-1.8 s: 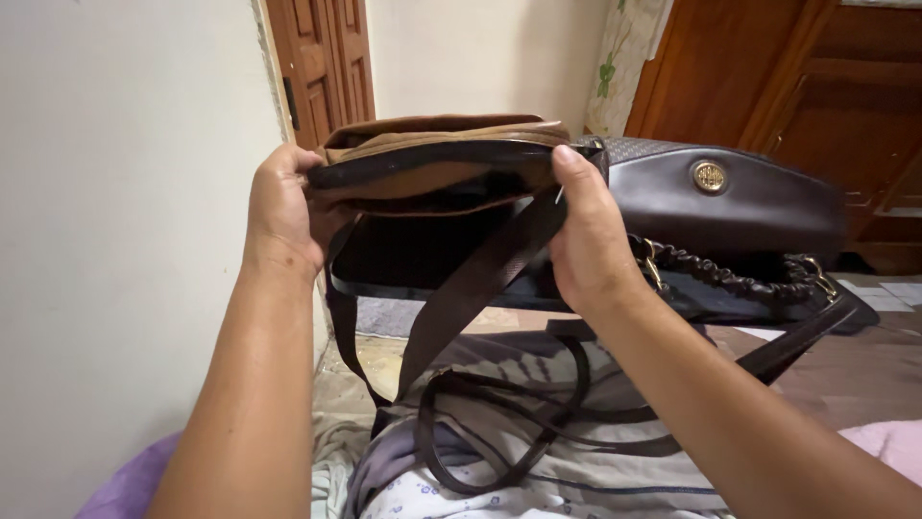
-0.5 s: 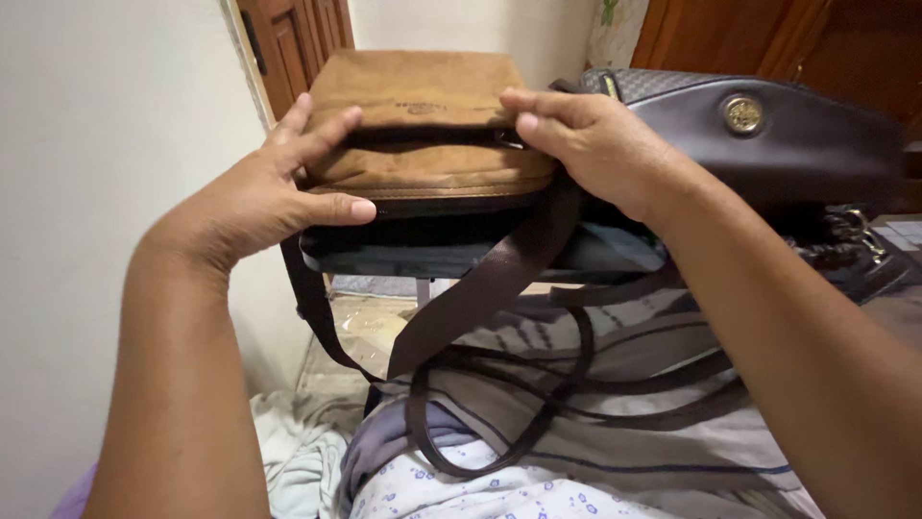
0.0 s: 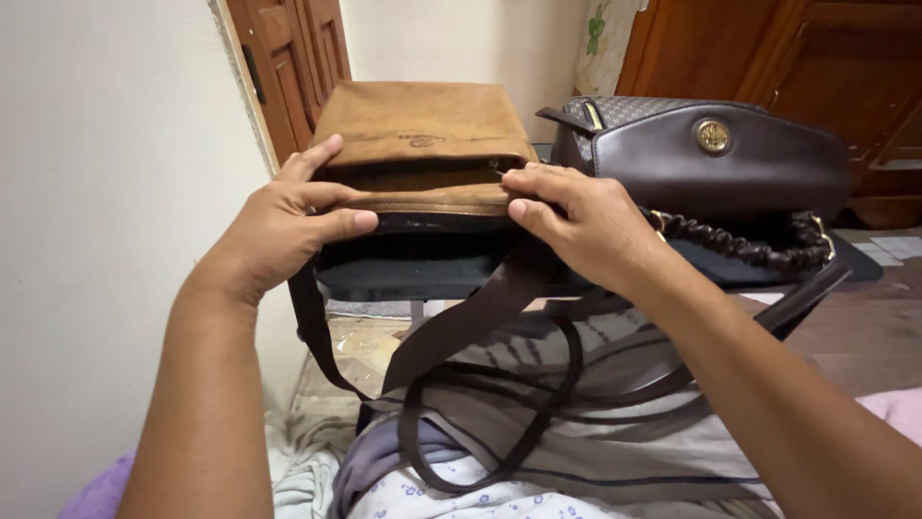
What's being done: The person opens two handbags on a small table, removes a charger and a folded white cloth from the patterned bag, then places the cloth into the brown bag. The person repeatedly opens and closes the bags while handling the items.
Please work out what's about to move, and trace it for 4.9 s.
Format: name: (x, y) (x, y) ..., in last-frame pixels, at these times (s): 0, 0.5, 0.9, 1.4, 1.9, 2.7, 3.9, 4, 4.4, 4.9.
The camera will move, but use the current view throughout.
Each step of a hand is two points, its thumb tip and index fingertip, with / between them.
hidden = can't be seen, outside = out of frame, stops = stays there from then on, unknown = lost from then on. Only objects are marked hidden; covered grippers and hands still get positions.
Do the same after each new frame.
left hand: (371, 223)/(371, 201) (368, 156)/(365, 168) (365, 167)/(355, 169) (419, 172)/(415, 160) (456, 172)/(459, 162) (512, 184)/(494, 186) (497, 189)/(491, 189) (498, 187)/(492, 186) (485, 178)/(491, 167) (357, 186)/(363, 174)
right hand: (518, 208)/(513, 178) (499, 205)/(504, 154) (518, 205)/(503, 168) (506, 255)/(506, 181) (580, 149)/(559, 126) (571, 135)/(538, 139) (562, 142)/(525, 152) (560, 144)/(523, 157) (548, 155)/(517, 160) (537, 163)/(522, 165)

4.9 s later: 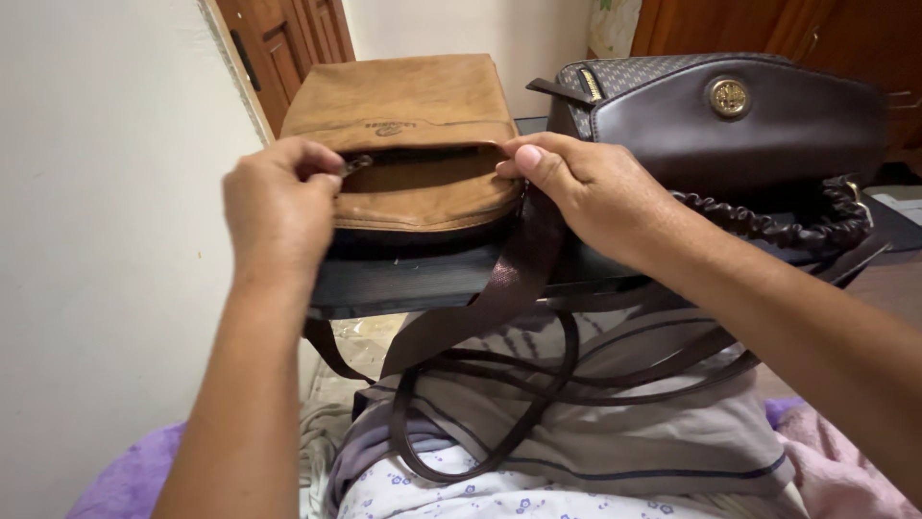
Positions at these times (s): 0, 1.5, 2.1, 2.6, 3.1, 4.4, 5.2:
tan leather shoulder bag: (401, 144) (388, 130) (395, 134) stops
left hand: (333, 178)/(338, 165) (421, 199)/(424, 178) (434, 200)/(437, 180) (433, 204)/(434, 183) (432, 199)/(435, 178) (449, 226)/(439, 220) (262, 223)/(251, 219)
right hand: (519, 145)/(508, 146) (535, 183)/(519, 163) (527, 189)/(524, 171) (547, 200)/(540, 186) (536, 196)/(535, 198) (500, 226)/(486, 163) (502, 201)/(499, 171)

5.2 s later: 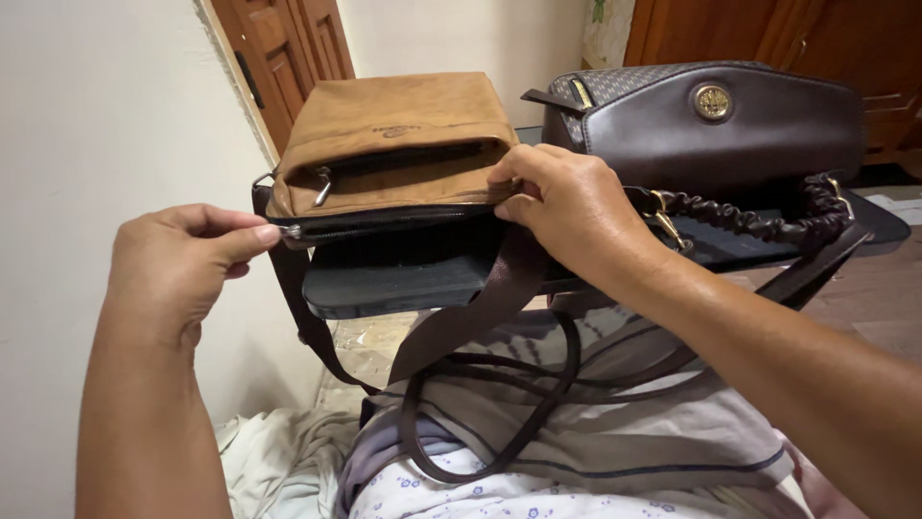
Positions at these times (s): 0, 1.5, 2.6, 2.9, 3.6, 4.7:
dark patterned handbag with flap: (703, 127) (703, 127) (683, 138) (700, 126) (709, 131) (709, 130)
left hand: (273, 234)/(263, 231) (304, 203)/(289, 196) (579, 125)/(585, 85) (642, 114)/(640, 65) (646, 146)/(647, 95) (691, 157)/(665, 177)
right hand: (500, 209)/(497, 181) (499, 225)/(491, 190) (669, 144)/(663, 112) (692, 145)/(727, 51) (709, 145)/(716, 85) (800, 127)/(781, 167)

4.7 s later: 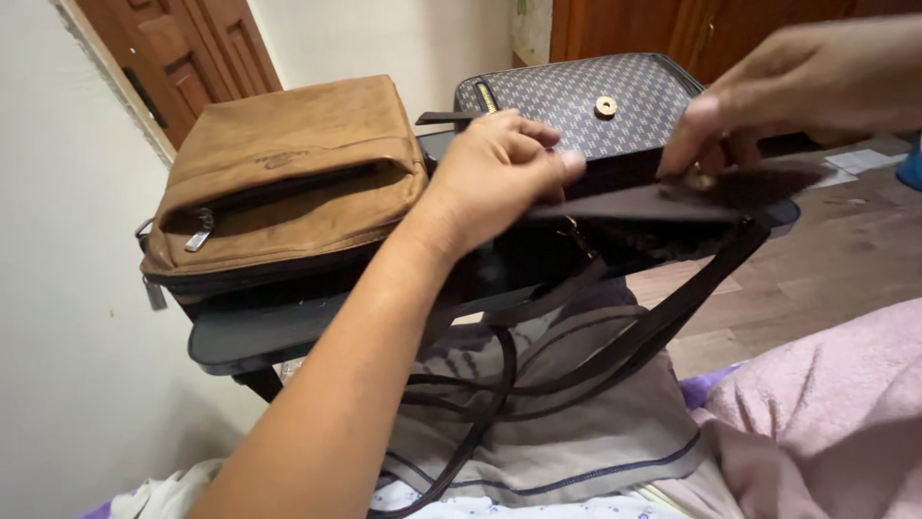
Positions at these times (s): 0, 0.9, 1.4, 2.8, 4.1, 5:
small yellow and red packet: hidden hidden hidden hidden (590, 121) (553, 133)
left hand: (582, 163)/(566, 182) (546, 126)/(529, 139) (544, 124)/(529, 130) (538, 120)/(529, 127) (527, 94)/(521, 101) (534, 98)/(526, 104)
right hand: (691, 118)/(682, 157) (666, 161)/(664, 134) (671, 157)/(676, 145) (559, 202)/(550, 175) (623, 149)/(616, 143) (611, 171)/(582, 149)

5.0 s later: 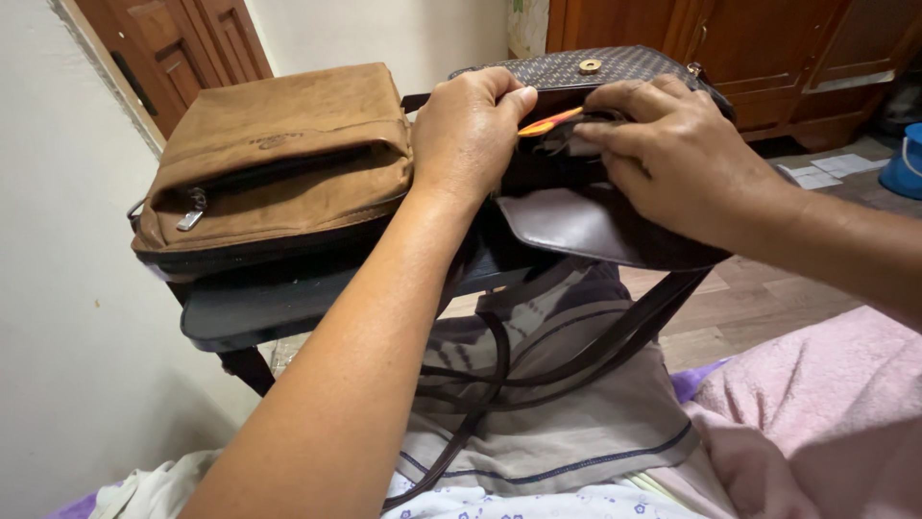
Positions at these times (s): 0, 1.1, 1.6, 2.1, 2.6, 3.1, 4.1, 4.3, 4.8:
tan leather shoulder bag: (277, 161) (277, 161) (295, 166) (283, 164) stops
small yellow and red packet: (550, 123) (533, 177) (404, 193) (315, 189) (328, 160) (334, 171) (334, 168) hidden hidden
left hand: (533, 87)/(524, 94) (513, 117)/(521, 129) (288, 134)/(307, 186) (241, 104)/(284, 133) (219, 103)/(279, 135) (242, 97)/(322, 147) (240, 107)/(336, 147) (239, 117)/(335, 154) (239, 113)/(334, 155)
right hand: (607, 160)/(578, 138) (566, 216)/(537, 200) (474, 252)/(451, 227) (364, 282)/(345, 230) (302, 227)/(336, 165) (316, 233)/(331, 196) (302, 230)/(325, 225) (310, 219)/(328, 210) (312, 228)/(332, 210)

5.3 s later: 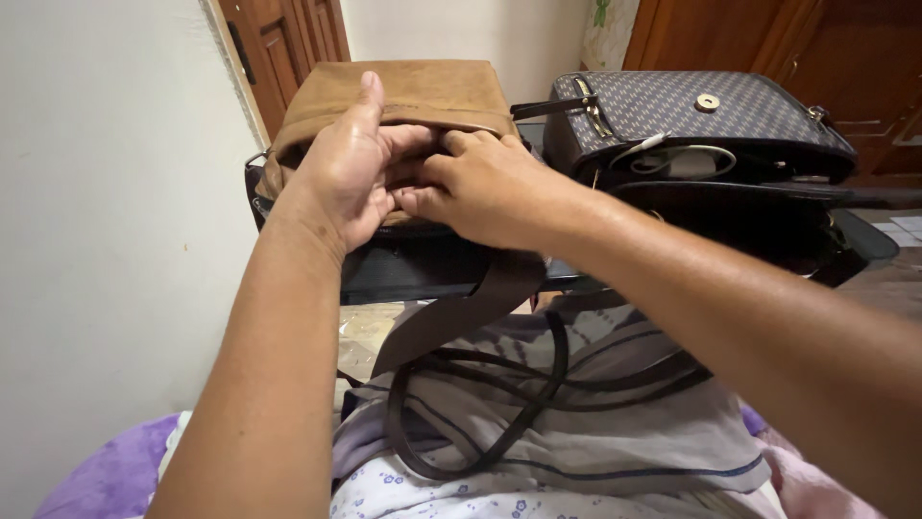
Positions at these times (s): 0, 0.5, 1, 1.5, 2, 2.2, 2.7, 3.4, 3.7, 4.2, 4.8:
dark patterned handbag with flap: (697, 136) (697, 136) (697, 134) (717, 132) (706, 131) (707, 126) (716, 129) (726, 129) stops
white charger with cable: (691, 163) (691, 163) (691, 163) (691, 163) (691, 163) (680, 149) (681, 156) (685, 160) (684, 170) (658, 138) (573, 124)
left hand: (366, 74)/(442, 134) (445, 49)/(527, 128) (648, 47)/(669, 136) (659, 81)/(650, 124) (650, 72)/(643, 120) (663, 81)/(646, 132) (669, 84)/(649, 154) (618, 91)/(670, 172) (661, 113)/(656, 182) (657, 81)/(623, 150) (544, 34)/(543, 103)
right hand: (404, 203)/(420, 183) (602, 184)/(589, 165) (738, 179)/(750, 175) (693, 201)/(672, 187) (705, 200)/(679, 192) (702, 199)/(672, 183) (719, 186)/(699, 191) (759, 188)/(733, 181) (760, 186)/(750, 188) (748, 159)/(704, 155) (619, 176)/(580, 132)

